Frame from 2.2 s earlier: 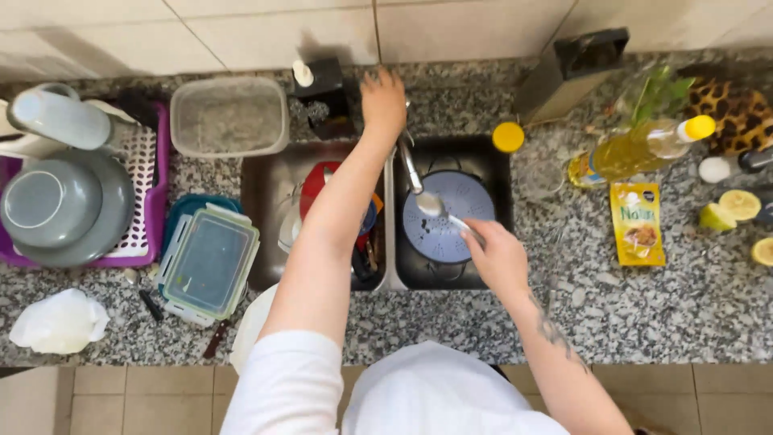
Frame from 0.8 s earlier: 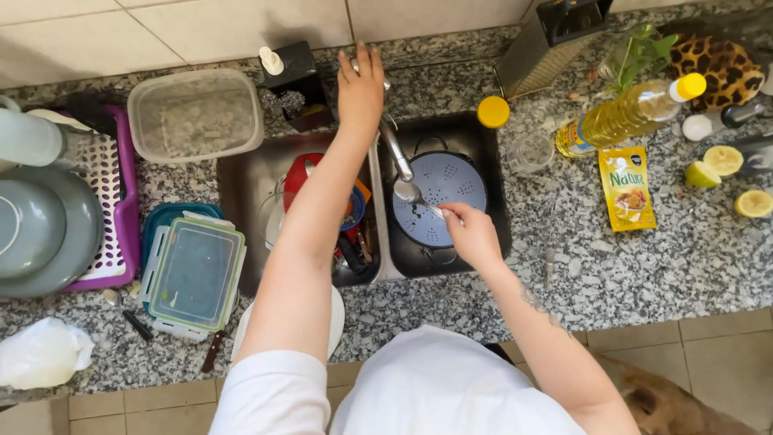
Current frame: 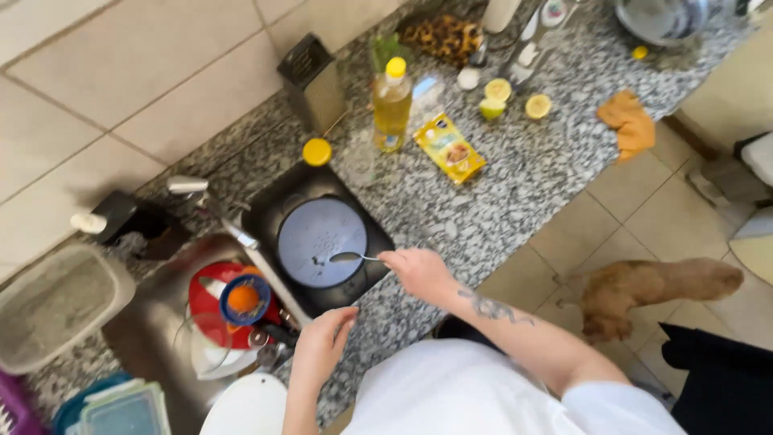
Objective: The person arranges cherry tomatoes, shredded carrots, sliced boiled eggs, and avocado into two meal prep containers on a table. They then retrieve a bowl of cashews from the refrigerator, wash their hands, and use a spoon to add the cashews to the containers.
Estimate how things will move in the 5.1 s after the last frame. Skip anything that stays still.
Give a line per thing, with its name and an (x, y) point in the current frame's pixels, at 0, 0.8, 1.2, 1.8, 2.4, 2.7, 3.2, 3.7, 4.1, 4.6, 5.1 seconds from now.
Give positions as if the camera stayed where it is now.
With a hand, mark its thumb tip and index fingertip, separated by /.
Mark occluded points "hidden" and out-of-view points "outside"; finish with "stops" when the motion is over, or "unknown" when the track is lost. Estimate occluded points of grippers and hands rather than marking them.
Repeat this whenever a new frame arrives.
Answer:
metal spoon: (365, 257) (694, 139) (683, 34) outside outside outside (648, 110) (666, 267) (737, 378) outside outside
white paper towel sheet: hidden hidden hidden (531, 6) (549, 86) (603, 116) (668, 128) (639, 267) (702, 413) outside outside
paper towel roll: (501, 12) (501, 12) (501, 12) outside outside outside outside hidden hidden hidden hidden
left hand: (352, 322)/(357, 310) (643, 171)/(647, 157) (601, 16)/(569, 10) outside (582, 112)/(577, 111) (627, 123)/(612, 123) (713, 112)/(664, 121) (702, 309)/(679, 295) (756, 424)/(736, 420) outside outside
right hand: (399, 264)/(382, 256) (703, 158)/(699, 174) (695, 55)/(700, 56) outside outside outside (674, 114)/(677, 92) (682, 247)/(679, 239) (746, 366)/(736, 352) (765, 421)/(745, 401) outside

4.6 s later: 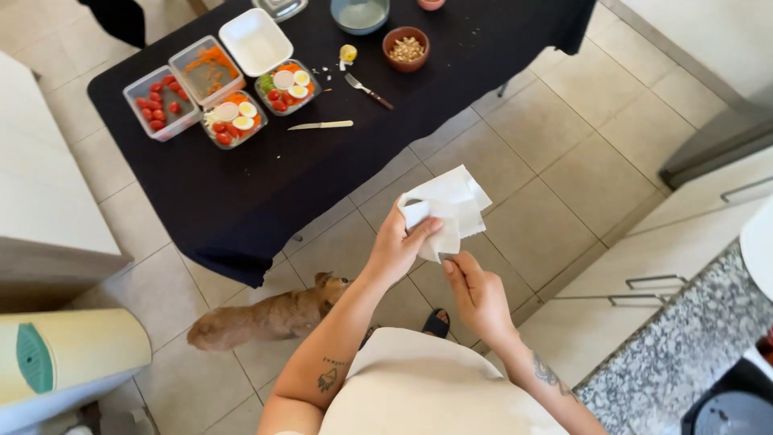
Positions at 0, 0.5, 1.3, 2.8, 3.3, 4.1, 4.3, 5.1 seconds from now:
metal spoon: (444, 249) (445, 231) (424, 198) (452, 91) (450, 5) (388, 29) (387, 23) (391, 33)
white paper towel sheet: (444, 210) (383, 205) (453, 230) (260, 181) (272, 175) stops
brown bowl of cashews: (406, 48) (406, 48) (406, 48) (406, 48) (406, 48) (381, 59) (376, 59) (373, 54)
left hand: (439, 213)/(425, 209) (365, 206)/(364, 203) (428, 221)/(442, 234) (293, 125)/(275, 110) (390, 50)/(381, 60) (365, 61)/(362, 68) (359, 62)/(354, 66) (370, 62)/(358, 57)
right hand: (448, 267)/(450, 281) (460, 256)/(459, 275) (440, 254)/(437, 274) (461, 105)/(458, 98) (465, 5)/(460, 4) (398, 37)/(389, 33) (396, 21)/(392, 22) (402, 12)/(399, 21)

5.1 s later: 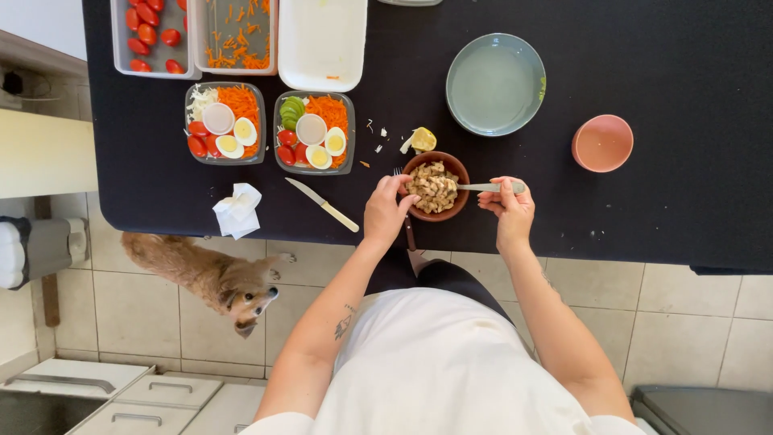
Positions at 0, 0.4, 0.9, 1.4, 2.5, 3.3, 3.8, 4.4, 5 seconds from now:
metal spoon: (473, 187) (473, 190) (459, 164) (361, 102) (457, 170) (464, 187) (470, 188) (477, 187) (392, 117)
left hand: (419, 199)/(412, 181) (427, 196)/(426, 181) (377, 191)/(373, 178) (283, 114)/(280, 100) (375, 136)/(374, 127) (412, 211)/(405, 187) (418, 205)/(413, 187) (412, 204)/(409, 185) (307, 158)/(300, 146)
right hand: (508, 179)/(496, 181) (509, 182)/(498, 183) (500, 155)/(488, 157) (392, 95)/(386, 97) (469, 180)/(464, 175) (483, 173)/(470, 177) (501, 177)/(488, 179) (511, 178)/(498, 178) (425, 107)/(417, 107)

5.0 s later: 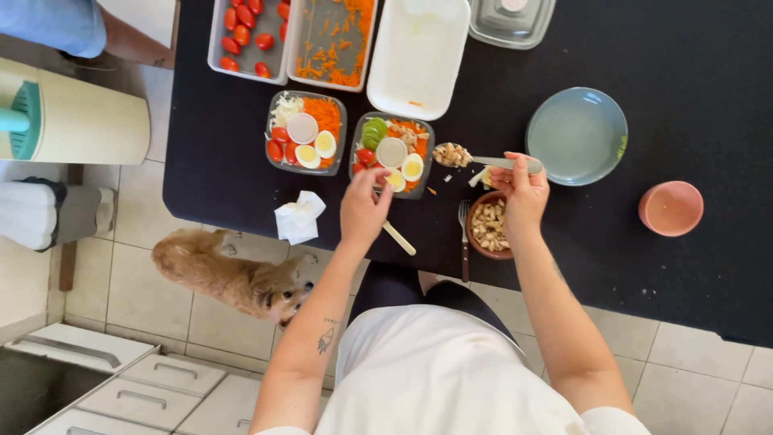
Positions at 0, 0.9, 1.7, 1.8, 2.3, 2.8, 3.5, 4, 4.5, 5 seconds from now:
metal spoon: (483, 161) (427, 139) (447, 141) (467, 149) (535, 230) (530, 229) (536, 231) (535, 231) (493, 164) (417, 141)
left hand: (394, 188)/(389, 176) (396, 134)/(398, 124) (412, 139)/(413, 131) (413, 139)/(416, 126) (468, 233)/(472, 220) (470, 241)/(468, 221) (483, 228)/(483, 223) (488, 223)/(488, 215) (389, 143)/(388, 137) (391, 123)/(400, 119)
right hand: (521, 158)/(510, 155) (441, 154)/(435, 146) (468, 159)/(463, 153) (494, 165)/(488, 159) (542, 245)/(540, 238) (555, 229)/(542, 226) (568, 227)/(554, 225) (573, 229)/(559, 226) (534, 162)/(523, 159) (425, 153)/(421, 144)

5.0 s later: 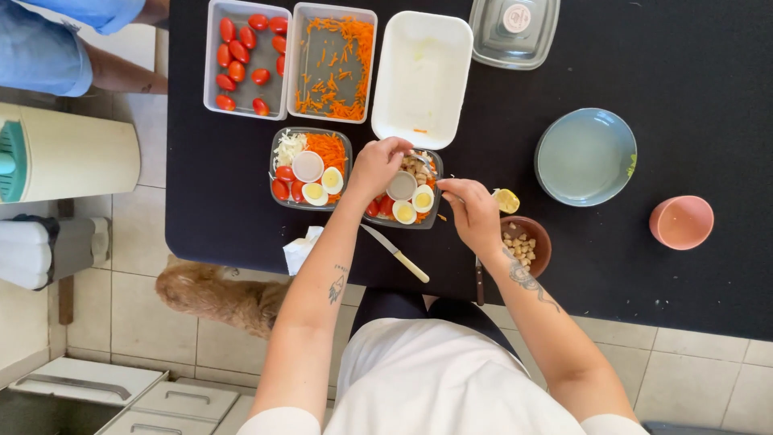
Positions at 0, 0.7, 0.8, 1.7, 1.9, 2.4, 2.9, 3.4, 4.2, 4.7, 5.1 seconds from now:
metal spoon: (435, 181) (474, 184) (477, 193) (556, 255) (559, 266) (569, 286) (566, 282) (564, 276) (543, 220) (456, 167) (460, 165)
left hand: (402, 155)/(411, 150) (417, 158)/(416, 155) (419, 155)/(416, 152) (489, 271)/(492, 258) (499, 271)/(500, 260) (501, 262)/(502, 252) (500, 267)/(499, 253) (504, 266)/(512, 258) (475, 216)/(493, 207) (396, 165)/(413, 158) (409, 154)/(412, 144)
right hand: (444, 193)/(439, 184) (496, 195)/(488, 189) (501, 201)/(492, 195) (576, 266)/(567, 261) (577, 272)/(568, 267) (586, 287)/(580, 284) (591, 280)/(580, 280) (596, 273)/(583, 273) (578, 219)/(566, 215) (484, 167)/(476, 163) (488, 168)/(478, 163)

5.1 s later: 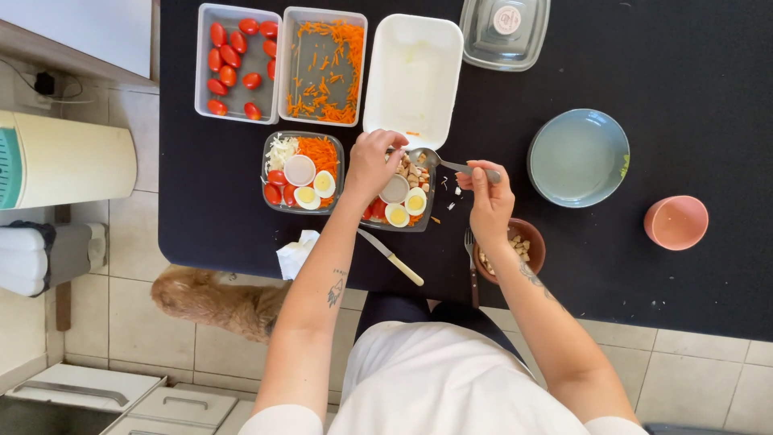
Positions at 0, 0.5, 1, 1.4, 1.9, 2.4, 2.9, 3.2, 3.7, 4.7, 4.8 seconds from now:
metal spoon: (451, 166) (451, 169) (467, 176) (455, 176) (453, 168) (448, 182) (479, 191) (561, 251) (547, 256) (465, 179) (455, 176)
left hand: (401, 156)/(404, 145) (407, 164)/(400, 159) (410, 157)/(405, 155) (400, 167)/(398, 162) (399, 165)/(403, 155) (402, 161)/(403, 155) (417, 170)/(415, 161) (456, 219)/(454, 209) (483, 275)/(483, 260) (399, 196)/(397, 187) (402, 185)/(401, 173)
right hand: (479, 168)/(469, 164) (471, 179)/(465, 172) (492, 186)/(486, 178) (472, 184)/(466, 178) (471, 180)/(465, 174) (461, 192)/(456, 186) (501, 202)/(493, 196) (585, 247)/(576, 246) (571, 248)/(558, 249) (499, 176)/(492, 174) (485, 173)/(478, 171)

